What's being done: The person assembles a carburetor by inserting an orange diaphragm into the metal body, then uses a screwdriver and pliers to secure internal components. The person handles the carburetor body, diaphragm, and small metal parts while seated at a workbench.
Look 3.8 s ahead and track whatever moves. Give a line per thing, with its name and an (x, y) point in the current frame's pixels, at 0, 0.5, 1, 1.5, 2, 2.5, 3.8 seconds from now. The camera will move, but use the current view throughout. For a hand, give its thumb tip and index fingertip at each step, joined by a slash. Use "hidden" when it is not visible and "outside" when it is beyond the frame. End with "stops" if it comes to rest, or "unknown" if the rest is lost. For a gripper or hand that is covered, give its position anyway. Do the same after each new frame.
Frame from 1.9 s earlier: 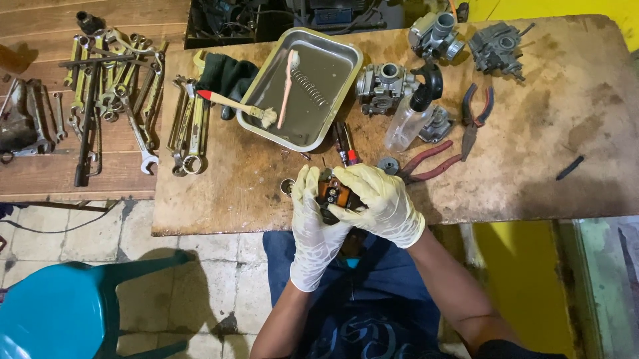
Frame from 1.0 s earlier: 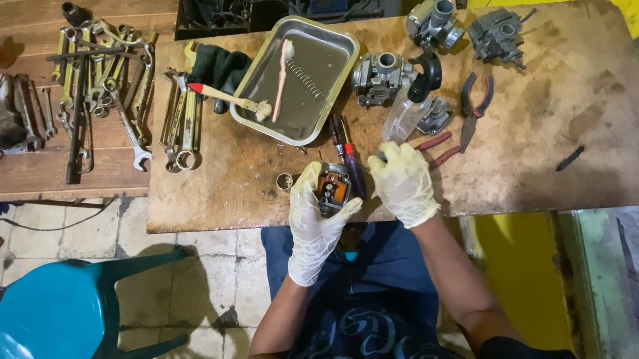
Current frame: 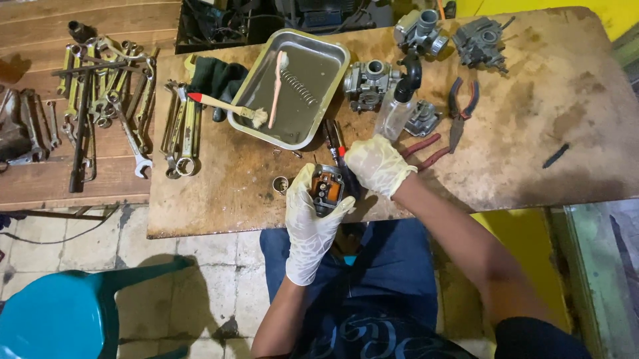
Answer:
left hand: (353, 199)/(309, 169) (352, 200)/(306, 170) (352, 201)/(307, 168) (351, 200)/(305, 167) (351, 198)/(304, 166) (351, 196)/(317, 165) (342, 199)/(326, 162)
right hand: (359, 165)/(354, 161) (361, 170)/(352, 153) (342, 180)/(346, 179) stops

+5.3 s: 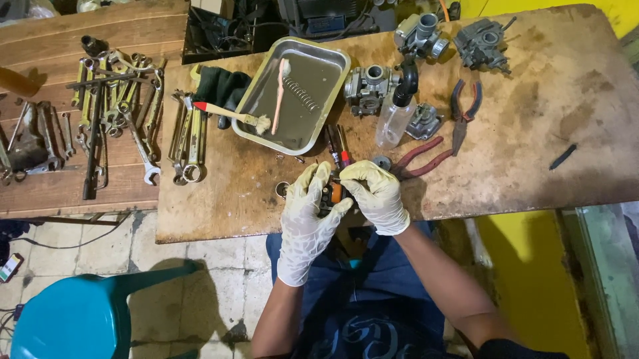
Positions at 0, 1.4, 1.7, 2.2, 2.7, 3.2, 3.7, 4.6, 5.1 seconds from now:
left hand: (352, 202)/(326, 164) (345, 207)/(333, 175) (345, 206)/(334, 175) (341, 207)/(334, 176) (339, 211)/(316, 156) (341, 212)/(322, 151) (340, 212)/(318, 150) (338, 221)/(323, 141) (345, 226)/(335, 150)
right hand: (341, 177)/(343, 179) (339, 185)/(341, 187) (337, 188)/(337, 185) (342, 183)/(340, 184) (333, 185)/(338, 184) (337, 185)/(337, 181) (334, 190)/(331, 180) (340, 198)/(338, 185) (345, 208)/(343, 191)

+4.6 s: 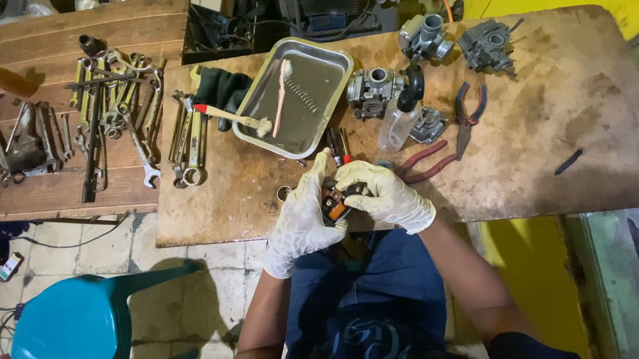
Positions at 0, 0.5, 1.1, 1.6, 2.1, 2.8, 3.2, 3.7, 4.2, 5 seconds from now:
carburetor body with orange float: (336, 202) (340, 209) (345, 220) (348, 220) (348, 219) (346, 219) (344, 215) (340, 209) (337, 204) (338, 183)
left hand: (340, 226)/(324, 145) (347, 231)/(336, 154) (353, 235)/(349, 173) (348, 232)/(352, 176) (351, 235)/(355, 182) (349, 216)/(359, 191) (354, 224)/(365, 202) (353, 226)/(364, 204) (362, 208)/(319, 171) (365, 191)/(306, 147)
right hand: (341, 203)/(339, 189) (346, 213)/(344, 195) (352, 225)/(350, 213) (350, 221)/(351, 210) (354, 218)/(355, 212) (355, 220)/(358, 212) (356, 221)/(360, 214) (355, 223)/(362, 218) (347, 207)/(351, 203) (337, 181)/(342, 172)

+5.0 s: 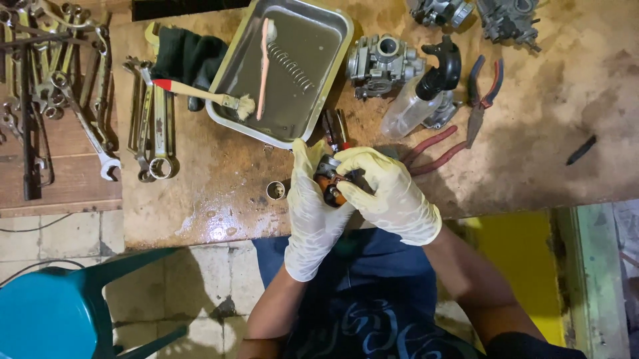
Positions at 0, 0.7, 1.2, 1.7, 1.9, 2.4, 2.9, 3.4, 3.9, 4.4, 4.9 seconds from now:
left hand: (362, 188)/(295, 139) (365, 191)/(302, 130) (354, 202)/(319, 151) (352, 196)/(314, 150) (349, 196)/(311, 151) (348, 194)/(309, 154) (356, 194)/(311, 157) (353, 191)/(314, 138) (348, 192)/(310, 134) (344, 192)/(307, 133) (342, 200)/(303, 134)
right hand: (334, 182)/(339, 171) (335, 173)/(336, 166) (329, 165)/(330, 157) (326, 168)/(326, 158) (326, 169)/(325, 160) (322, 170)/(319, 161) (326, 201)/(320, 158) (331, 194)/(325, 152) (330, 187)/(323, 149) (324, 198)/(323, 156) (327, 194)/(324, 151)

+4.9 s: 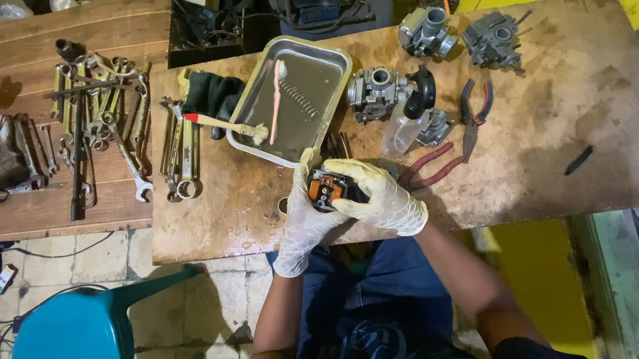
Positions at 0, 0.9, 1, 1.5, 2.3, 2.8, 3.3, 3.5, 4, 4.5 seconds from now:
red-handled pliers: (428, 168) (428, 168) (428, 168) (428, 168) (428, 168) (428, 168) (428, 168) (428, 168) (428, 168) (412, 181)
left hand: (346, 210)/(310, 153) (353, 215)/(305, 148) (352, 215)/(307, 149) (349, 211)/(312, 147) (357, 211)/(321, 153) (361, 210)/(323, 154) (361, 212)/(325, 155) (362, 212)/(324, 158) (364, 215)/(330, 172) (363, 216)/(330, 174)
right hand: (332, 204)/(328, 166) (335, 182)/(332, 176) (335, 183)/(334, 177) (332, 182)/(328, 175) (346, 176)/(349, 182) (348, 175)/(353, 180) (341, 180)/(345, 179) (347, 180)/(350, 178) (414, 206)/(391, 177) (428, 189)/(411, 163)

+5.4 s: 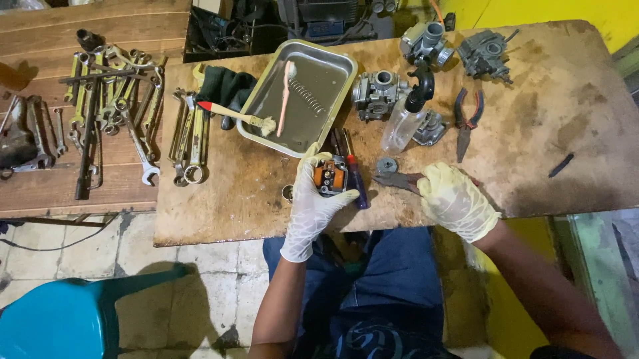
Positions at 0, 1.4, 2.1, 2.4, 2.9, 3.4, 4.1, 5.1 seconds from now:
red-handled pliers: (417, 182) (389, 170) (391, 170) (405, 188) (398, 190) (423, 195) stops
left hand: (363, 198)/(329, 159) (368, 196)/(336, 154) (365, 198)/(334, 158) (364, 195)/(330, 156) (365, 195)/(330, 157) (361, 184)/(331, 153) (351, 184)/(322, 146) (348, 190)/(326, 155)
right hand: (425, 196)/(428, 187) (399, 180)/(398, 170) (400, 183)/(401, 171) (406, 198)/(408, 189) (389, 195)/(398, 185) (343, 182)/(350, 160) (337, 181)/(343, 159) (331, 185)/(335, 166)

